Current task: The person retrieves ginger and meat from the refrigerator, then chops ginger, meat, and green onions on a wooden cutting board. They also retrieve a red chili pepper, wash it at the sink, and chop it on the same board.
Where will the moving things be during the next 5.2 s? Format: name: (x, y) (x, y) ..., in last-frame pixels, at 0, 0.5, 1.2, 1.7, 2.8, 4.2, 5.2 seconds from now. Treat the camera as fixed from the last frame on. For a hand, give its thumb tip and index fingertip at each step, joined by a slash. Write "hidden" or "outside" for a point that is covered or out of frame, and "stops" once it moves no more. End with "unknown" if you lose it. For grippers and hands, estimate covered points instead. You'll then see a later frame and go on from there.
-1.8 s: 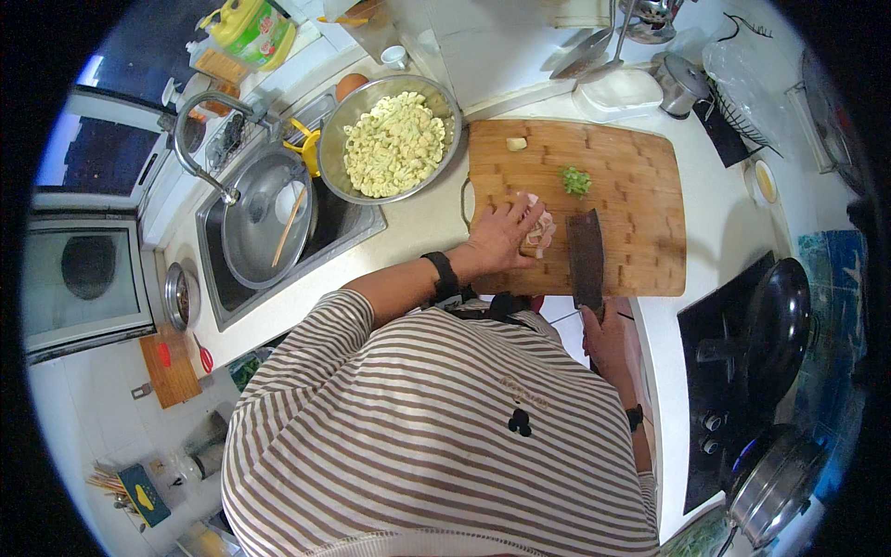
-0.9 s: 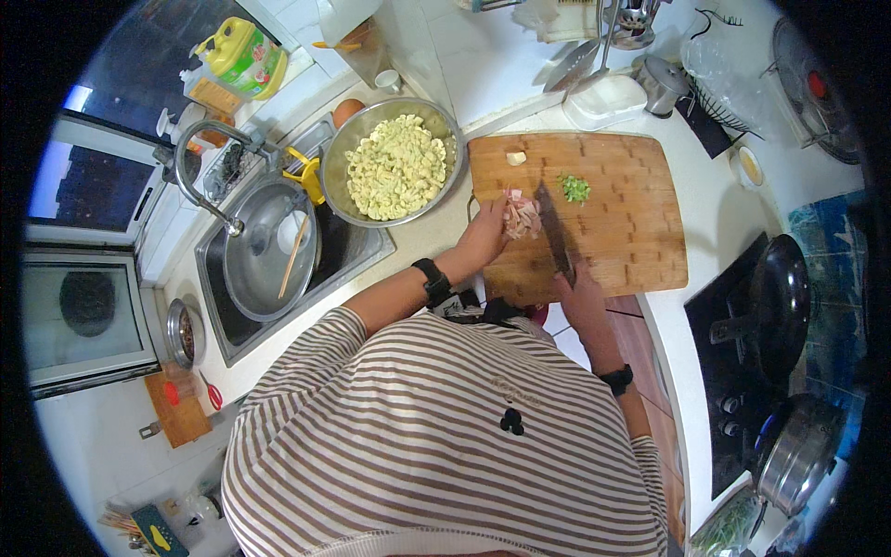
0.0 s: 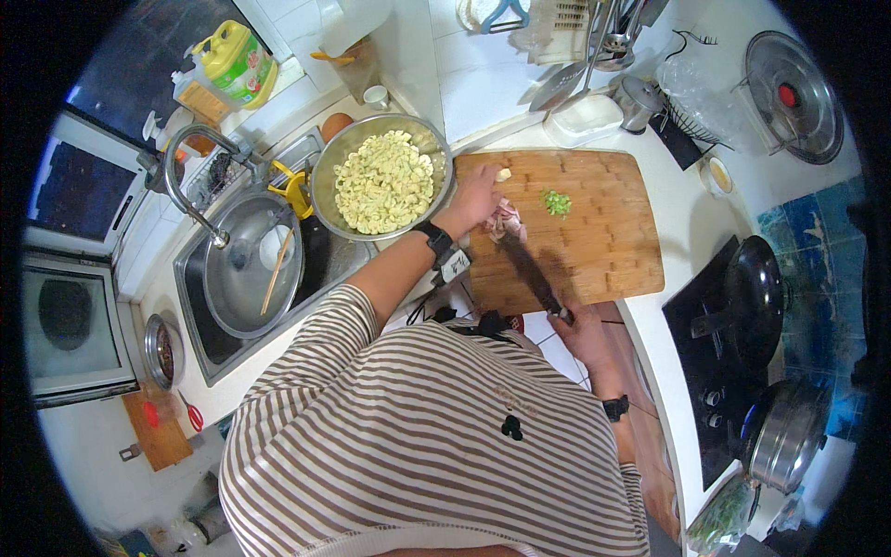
steel cleaver: (530, 273) (534, 259) (588, 240) (569, 225) (553, 207) (551, 205) (553, 185)
piece of ginger: (503, 175) (499, 175) (545, 232) (545, 229) (548, 229) (551, 226) (553, 220)
left hand: (502, 192)/(501, 172) (496, 182)/(499, 167) (546, 236)/(539, 227) (542, 238)/(538, 220) (540, 237)/(542, 224) (545, 236)/(543, 221) (547, 229)/(548, 212)
right hand: (551, 315)/(560, 307) (566, 297)/(567, 284) (601, 286)/(605, 283) (587, 267)/(596, 262) (567, 244)/(579, 241) (572, 244)/(584, 242) (566, 225)/(578, 224)

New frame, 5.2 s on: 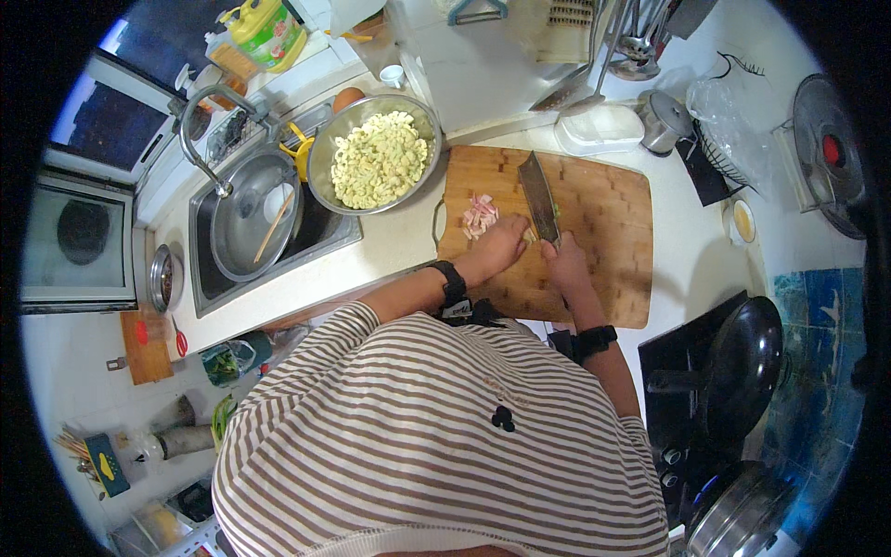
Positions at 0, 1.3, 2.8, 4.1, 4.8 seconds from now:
steel cleaver: (539, 199) (544, 219) (620, 225) (556, 108) (556, 108)
piece of ginger: (528, 234) (533, 228) (533, 237) outside outside
left hand: (522, 242)/(526, 225) (529, 235)/(527, 222) (531, 239)/(524, 231) outside outside
right hand: (542, 241)/(557, 243) (559, 262)/(575, 262) (613, 275)/(627, 271) outside outside

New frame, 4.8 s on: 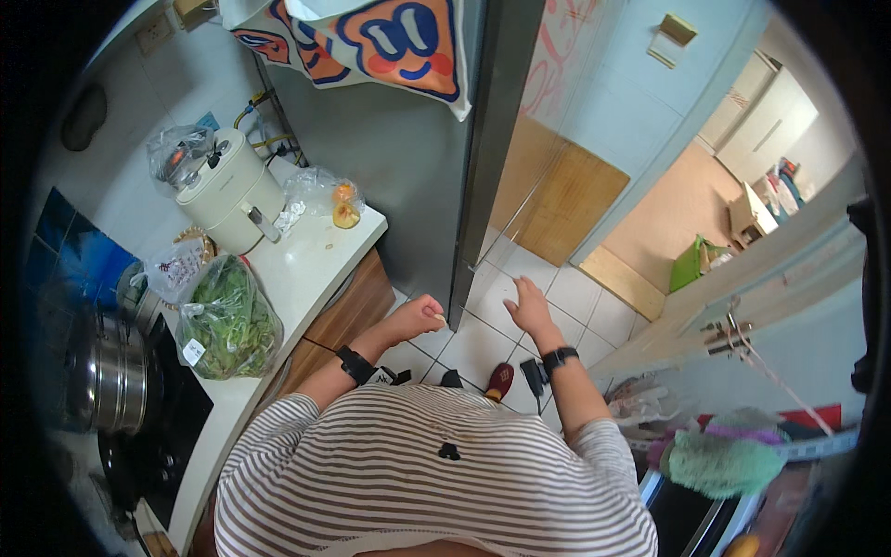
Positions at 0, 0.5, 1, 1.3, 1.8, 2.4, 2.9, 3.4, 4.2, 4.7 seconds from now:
piece of ginger: (440, 319) (478, 301) (510, 244) hidden hidden hidden hidden hidden hidden hidden
refrigerator drawer: (508, 240) (508, 221) (526, 214) (546, 224) (541, 216) (524, 225) stops
left hand: (441, 324)/(437, 315) (479, 296)/(472, 294) (515, 246)/(507, 241) (516, 234)/(504, 230) (521, 243)/(518, 241) (490, 270)/(491, 264) (497, 309)/(496, 299) (481, 435)/(481, 423) outside outside
right hand: (506, 301)/(516, 279) (483, 261)/(482, 248) (506, 280)/(507, 260) (527, 292)/(530, 269) (510, 284)/(513, 264) (546, 431)/(546, 434) (386, 516)/(378, 517) outside outside outside

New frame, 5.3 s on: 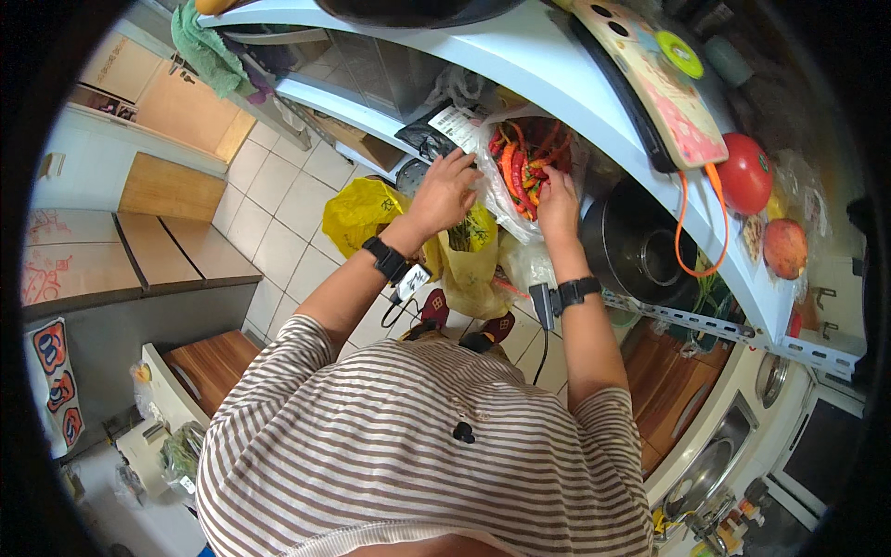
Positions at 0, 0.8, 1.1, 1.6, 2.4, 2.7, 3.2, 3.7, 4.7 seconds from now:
long curved red chili pepper: (537, 167) (547, 211) (534, 225) (507, 228) (518, 167) hidden hidden hidden hidden
left hand: (473, 192)/(478, 174) (528, 211)/(537, 204) (533, 209)/(543, 209) (506, 208)/(513, 215) (485, 209)/(479, 189) (478, 205)/(473, 184) (516, 214)/(506, 202) (498, 195)/(490, 191) (502, 181)/(495, 174)
right hand: (547, 183)/(545, 168) (574, 240)/(581, 223) (564, 254)/(566, 235) (541, 265)/(538, 261) (528, 190)/(540, 169) (524, 195)/(523, 168) (553, 172)/(563, 150) (546, 186)/(550, 167) (528, 171)/(534, 153)

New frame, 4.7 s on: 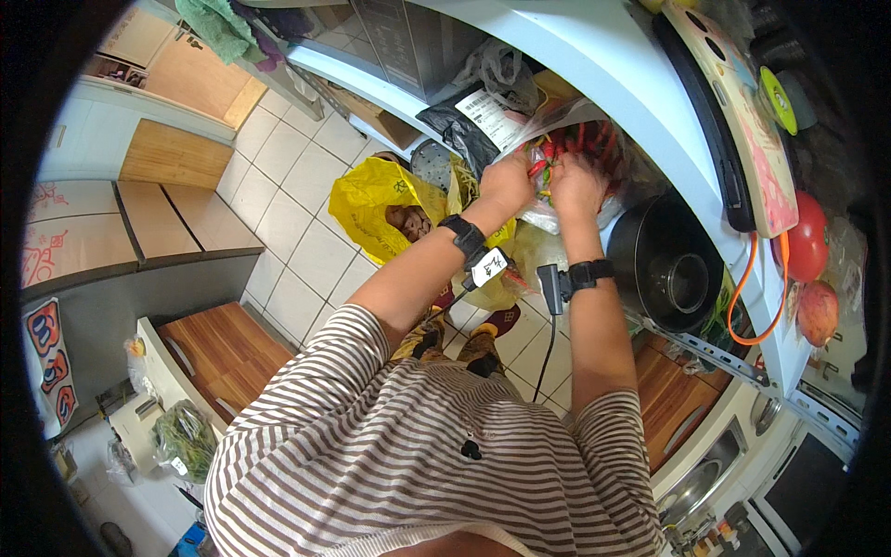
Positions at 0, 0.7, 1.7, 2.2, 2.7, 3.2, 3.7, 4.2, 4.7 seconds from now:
red chili pepper: hidden (549, 176) (465, 193) (467, 201) (463, 205) (573, 333) (641, 488) (658, 549) (669, 523)
plastic bag of chili peppers: (574, 160) (580, 157) (563, 168) (559, 169) (561, 173) stops
left hand: (530, 176)/(522, 167) (551, 196)/(546, 184) (459, 198)/(473, 201) (458, 208)/(471, 212) (452, 217)/(465, 221) (561, 351)/(566, 340) (635, 497)/(638, 488) outside/(651, 549) (668, 530)/(665, 521)
right hand: (558, 168)/(566, 150) (558, 165)/(554, 165) (544, 181)/(556, 164) (511, 192)/(538, 156) (570, 212)/(583, 196) (609, 328)/(601, 318) (652, 495)/(648, 486) (656, 556)/(654, 552) (668, 529)/(659, 526)

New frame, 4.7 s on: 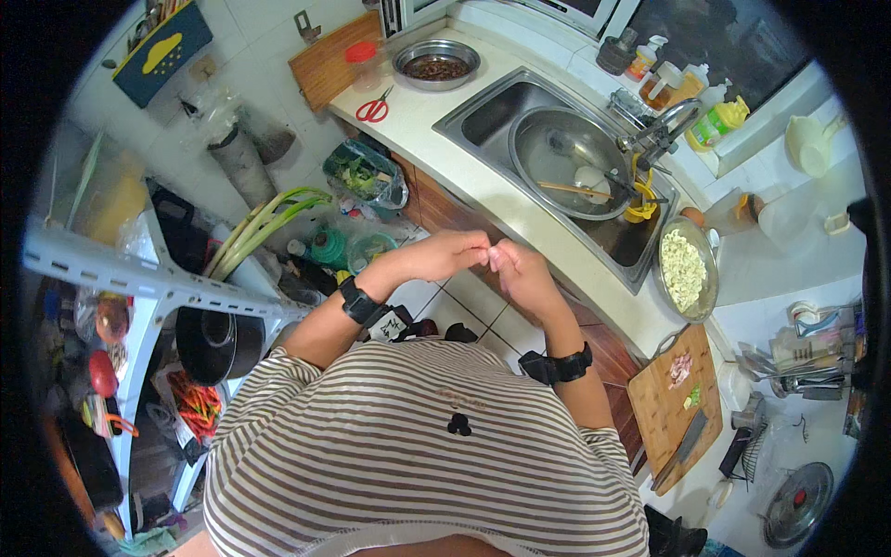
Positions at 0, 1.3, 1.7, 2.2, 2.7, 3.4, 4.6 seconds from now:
red chili pepper: (486, 251) (579, 169) (609, 181) (596, 168) (599, 168) hidden hidden
metal faucet handle: (645, 164) (645, 164) (645, 164) (651, 166) (651, 165) (663, 159) (663, 159)
left hand: (490, 255)/(484, 258) (571, 136)/(578, 145) (605, 172)/(600, 177) (607, 161)/(611, 168) (607, 162)/(612, 169) (604, 172)/(601, 168) (608, 165)/(602, 163)
right hand: (494, 251)/(495, 264) (608, 190)/(605, 191) (613, 185)/(612, 181) (655, 176)/(658, 177) (659, 177)/(660, 178) (599, 160)/(591, 158) (608, 157)/(600, 156)

